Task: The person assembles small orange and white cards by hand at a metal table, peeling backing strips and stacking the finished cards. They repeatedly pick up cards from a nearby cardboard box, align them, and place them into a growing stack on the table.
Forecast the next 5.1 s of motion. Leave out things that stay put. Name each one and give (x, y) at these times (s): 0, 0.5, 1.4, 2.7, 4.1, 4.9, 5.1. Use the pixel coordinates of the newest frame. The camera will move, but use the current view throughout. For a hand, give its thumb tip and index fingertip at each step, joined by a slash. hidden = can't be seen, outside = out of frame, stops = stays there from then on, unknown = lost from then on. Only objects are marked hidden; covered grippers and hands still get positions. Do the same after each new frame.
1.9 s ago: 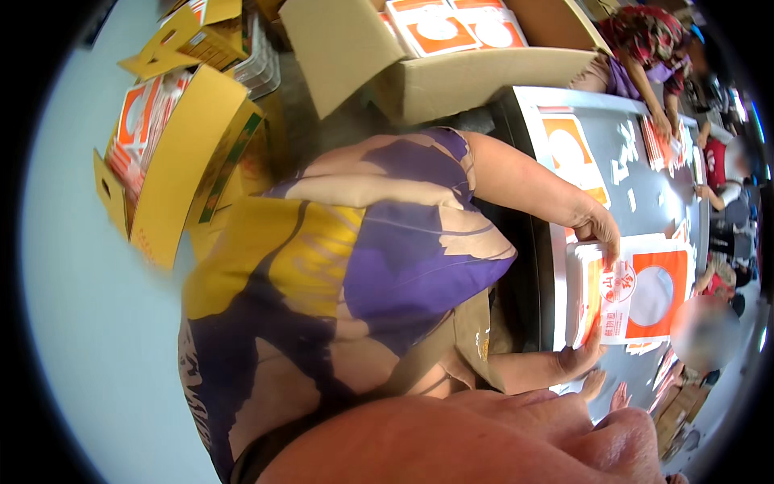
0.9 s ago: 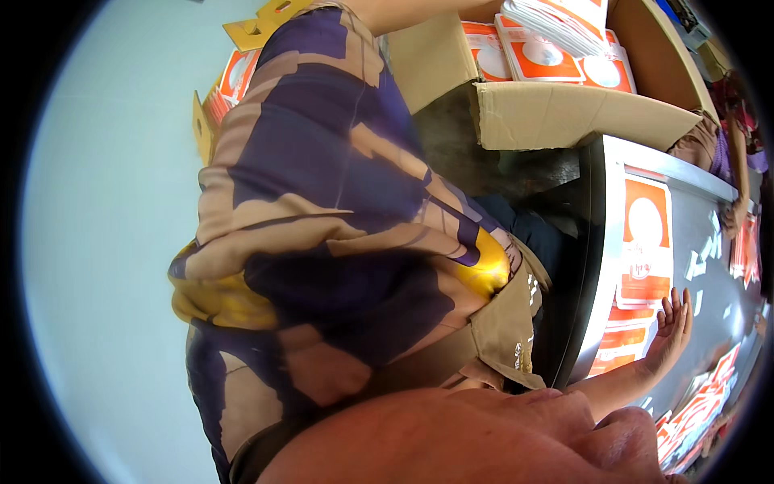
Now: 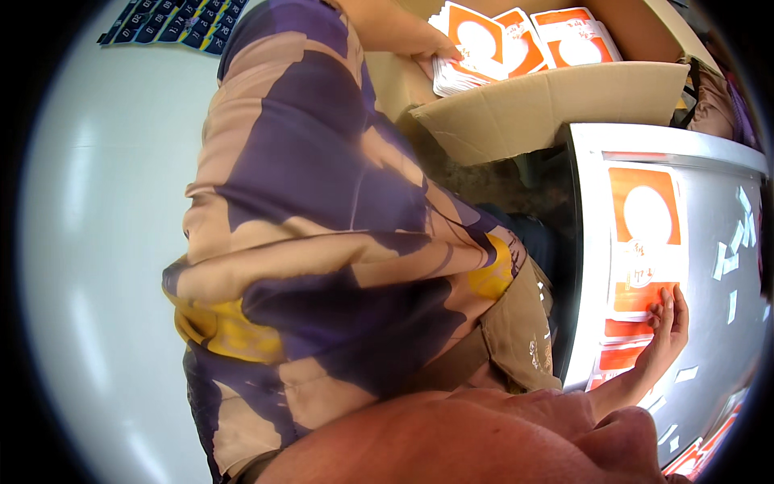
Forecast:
stack of orange and white cards: (469, 51) (475, 52) (495, 47) (545, 59) hidden hidden hidden
fanned pile of orange and white cards: (641, 260) (641, 260) (641, 260) (641, 260) (632, 294) stops
left hand: (461, 60)/(451, 64) (455, 71)/(435, 63) (530, 83)/(521, 63) (652, 336)/(655, 340) (651, 329)/(654, 333) (649, 336)/(654, 338) (647, 337)/(652, 339)
right hand: (671, 299)/(675, 287) (669, 293)/(674, 283) (668, 292)/(677, 284) (663, 374)/(664, 368) (637, 357)/(640, 344) (628, 356)/(640, 342) (622, 355)/(637, 340)

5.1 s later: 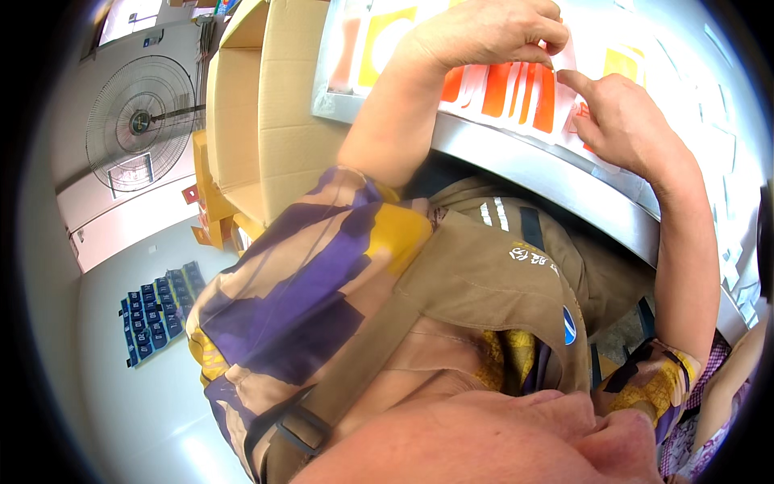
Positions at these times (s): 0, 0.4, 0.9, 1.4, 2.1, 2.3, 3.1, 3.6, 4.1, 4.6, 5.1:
fanned pile of orange and white cards: (503, 82) (501, 86) (500, 87) (506, 75) (499, 71) (499, 71) (497, 68) (506, 74) (513, 67) (528, 71) (554, 82)
left hand: (549, 59)/(552, 48) (554, 70)/(559, 58) (558, 71)/(568, 56) (559, 43)/(554, 34) (530, 34)/(530, 35) (530, 32)/(532, 33) (534, 24)/(538, 24) (579, 57)/(598, 42) (584, 53)/(583, 41) (641, 54)/(613, 49) (634, 61)/(622, 68)
right hand: (590, 114)/(572, 81) (579, 127)/(561, 99) (584, 140)/(573, 129) (635, 57)/(643, 55) (596, 57)/(602, 52) (565, 55)/(571, 40) (568, 50)/(578, 50) (629, 48)/(643, 62) (604, 46)/(614, 51) (662, 11)/(655, 27) (675, 34)/(688, 42)

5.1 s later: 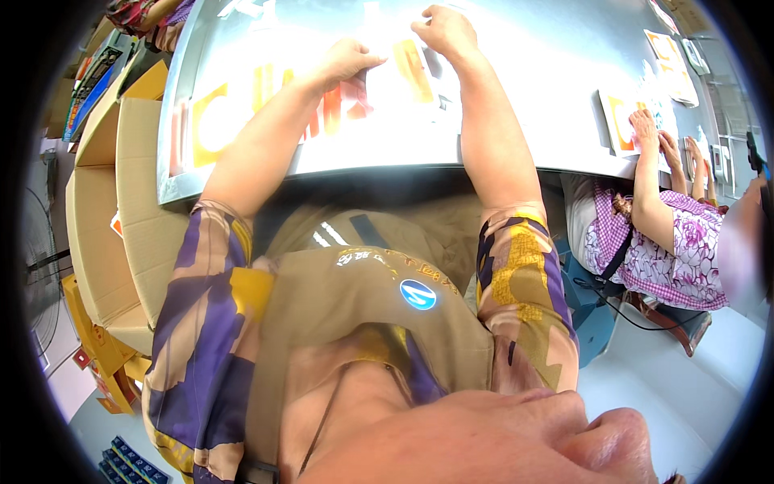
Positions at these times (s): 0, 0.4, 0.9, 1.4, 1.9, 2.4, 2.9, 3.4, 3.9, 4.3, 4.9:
fanned pile of orange and white cards: (333, 106) (325, 104) (306, 118) (297, 95) (301, 102) (309, 114) (310, 100) (310, 92) (311, 100) (304, 99) (297, 108)
left hand: (385, 59)/(378, 70) (397, 60)/(393, 59) (387, 46)/(378, 69) (384, 80)/(374, 82) (388, 89)/(379, 75) (386, 78)/(376, 81) (389, 55)/(385, 64) (403, 39)/(394, 51) (391, 44)/(396, 42) (362, 73)/(364, 71) (381, 60)/(381, 72)
right hand: (413, 22)/(426, 23) (374, 38)/(385, 48) (392, 51)/(385, 55) (403, 66)/(400, 62) (466, 60)/(469, 47) (394, 66)/(402, 67) (398, 68)/(410, 68) (406, 49)/(418, 51) (420, 43)/(436, 44) (410, 59)/(415, 58) (397, 55)/(386, 52)

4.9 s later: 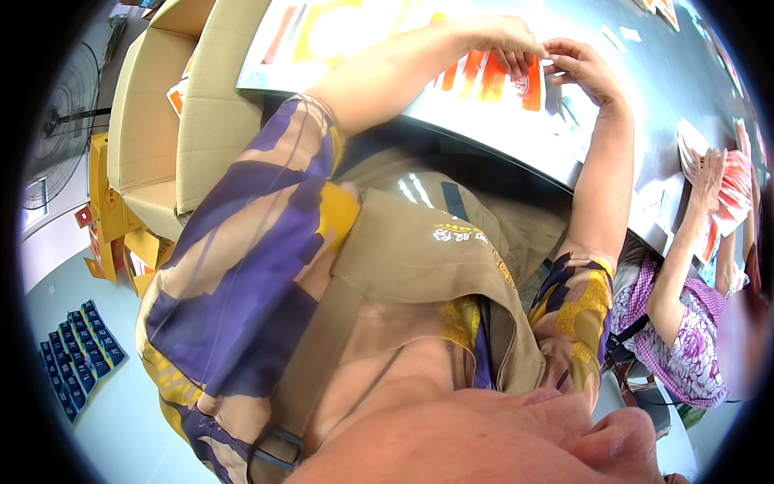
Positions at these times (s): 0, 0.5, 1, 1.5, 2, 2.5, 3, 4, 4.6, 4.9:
fanned pile of orange and white cards: (429, 54) (426, 52) (423, 55) (429, 52) (441, 47) (447, 41) (419, 33) stops
stack of orange and white cards: (723, 184) (723, 184) (723, 184) (723, 184) (723, 184) (723, 184) (648, 74) (650, 56) hidden (99, 80)
left hand: (535, 54)/(527, 64) (547, 65)/(535, 72) (551, 63)/(540, 74) (557, 56)/(547, 65) (570, 54)/(560, 56) (581, 31)/(562, 30) (594, 52)/(577, 46) (632, 62)/(629, 51) unknown
right hand: (551, 57)/(540, 49) (577, 51)/(589, 47) (562, 68)/(557, 65) (557, 67)/(557, 71) (560, 60)/(561, 56) (572, 48)/(568, 57) (675, 60)/(661, 51) (641, 66)/(643, 67) (673, 78)/(680, 77) (658, 74)/(665, 73)

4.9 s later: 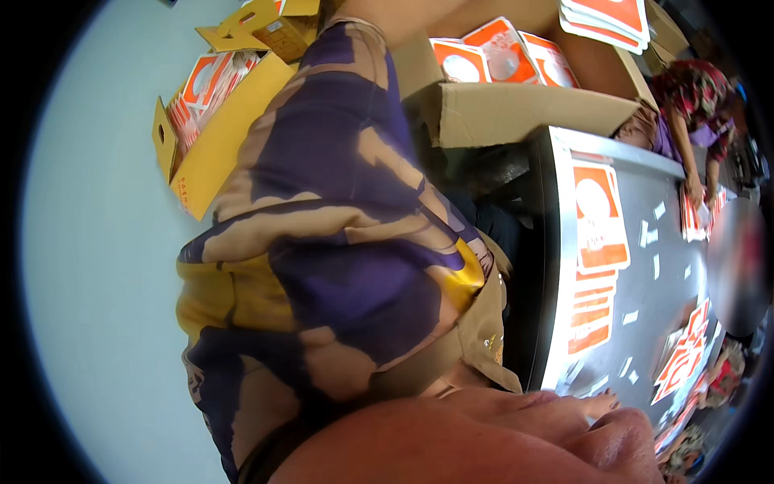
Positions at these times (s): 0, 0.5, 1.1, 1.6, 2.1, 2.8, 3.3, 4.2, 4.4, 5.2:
fanned pile of orange and white cards: (596, 252) (596, 252) (596, 252) (596, 252) (596, 252) (587, 224) (591, 235) (598, 220) stops
stack of orange and white cards: (605, 19) (516, 20) (472, 58) (464, 56) stops
stack of orange and white cards: hidden hidden hidden hidden hidden (634, 448) (634, 448) (634, 448) (640, 431) (658, 420)
left hand: outside outside (463, 47)/(448, 42) (447, 70)/(467, 62) (636, 126)/(636, 123) (605, 227)/(620, 227) (620, 228)/(623, 226) (605, 422)/(613, 394) (626, 409)/(633, 392) (656, 389)/(664, 379)
right hand: (615, 396)/(618, 400) (607, 379)/(612, 382) (602, 378)/(608, 380) (607, 380)/(612, 381) (603, 325)/(602, 332) (610, 262)/(612, 263) (617, 270)/(618, 276) (605, 275)/(625, 267) (607, 272)/(615, 264) (603, 271)/(611, 266)

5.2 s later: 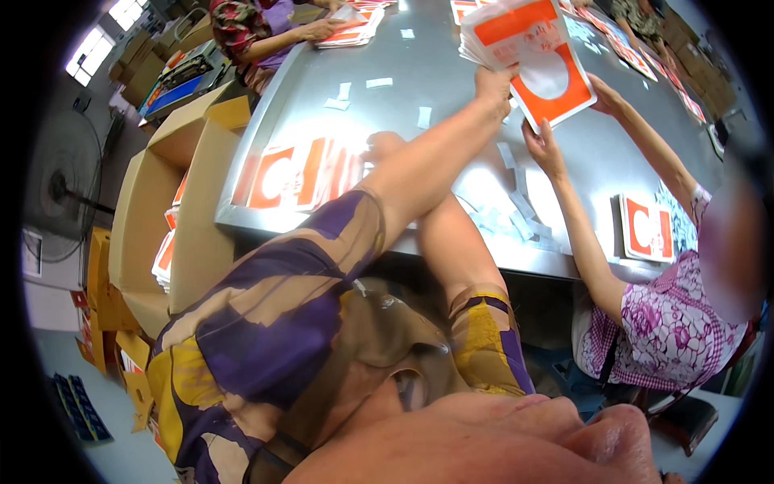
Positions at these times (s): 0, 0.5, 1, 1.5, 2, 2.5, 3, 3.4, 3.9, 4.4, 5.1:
stack of orange and white cards: (532, 54) (184, 71) (120, 194) (136, 197) (158, 209) (175, 235) (164, 240) (164, 240) (164, 240) hidden hidden
left hand: (517, 66)/(507, 56) (148, 76)/(149, 67) (124, 194)/(125, 189) (128, 205)/(128, 198) (148, 224)/(148, 217) (192, 244)/(196, 246) (189, 224)/(182, 206) (209, 247)/(199, 222) (163, 201)/(147, 184) (312, 161)/(332, 107) (296, 127)/(305, 113)
right hand: (368, 155)/(369, 144) (377, 150)/(382, 143) (398, 142)/(398, 139) (398, 145)/(399, 141) (391, 145)/(391, 141) (393, 147)/(393, 142) (388, 148)/(389, 143) (399, 144)/(403, 145) (346, 141)/(359, 150) (330, 157)/(332, 158) (356, 112)/(345, 134)

